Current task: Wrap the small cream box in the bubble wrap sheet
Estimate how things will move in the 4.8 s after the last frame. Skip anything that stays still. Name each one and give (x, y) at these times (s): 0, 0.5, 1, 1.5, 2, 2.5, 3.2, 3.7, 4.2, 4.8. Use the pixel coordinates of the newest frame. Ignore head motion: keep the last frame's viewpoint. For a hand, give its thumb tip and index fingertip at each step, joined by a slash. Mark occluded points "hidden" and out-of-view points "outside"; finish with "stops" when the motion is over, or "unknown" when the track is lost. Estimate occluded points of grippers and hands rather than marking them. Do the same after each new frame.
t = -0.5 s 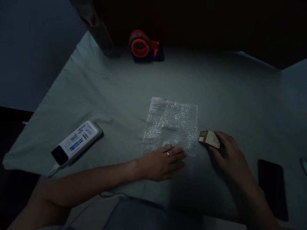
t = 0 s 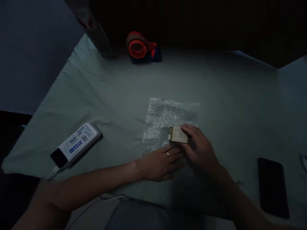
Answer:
clear bubble wrap sheet: (169, 128) (169, 128) (170, 130) (173, 123) (172, 122) (172, 121) (172, 121) (172, 120) (176, 119) (181, 122)
left hand: (175, 178)/(185, 164) (176, 175)/(187, 163) (164, 167)/(172, 156) (155, 131)/(156, 133) (158, 126)/(156, 128) (158, 125)/(155, 126) (153, 114)/(152, 113) (157, 134)/(153, 133) (169, 127)/(170, 129) (169, 140)/(174, 136)
right hand: (184, 141)/(182, 128) (176, 141)/(172, 127) (179, 172)/(177, 155) (194, 137)/(191, 141) (189, 132)/(186, 125) (175, 143)/(168, 136) (172, 140)/(165, 131) (171, 139)/(165, 131) (177, 143)/(170, 131) (192, 148)/(188, 136)

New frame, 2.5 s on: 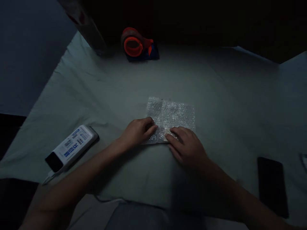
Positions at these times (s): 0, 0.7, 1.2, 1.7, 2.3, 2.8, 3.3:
clear bubble wrap sheet: (170, 121) (170, 122) (170, 121) (174, 120) (179, 122) (179, 124) (174, 124)
left hand: (156, 126)/(153, 127) (151, 114)/(149, 114) (154, 135)/(151, 134) (166, 128)/(168, 131) (167, 141)/(172, 137) (170, 142)/(177, 136) (170, 142)/(179, 134)
right hand: (173, 145)/(167, 138) (170, 141)/(163, 132) (169, 141)/(163, 132) (175, 144)/(168, 132) (191, 149)/(187, 137) (192, 137)/(197, 128) (185, 137)/(185, 132)

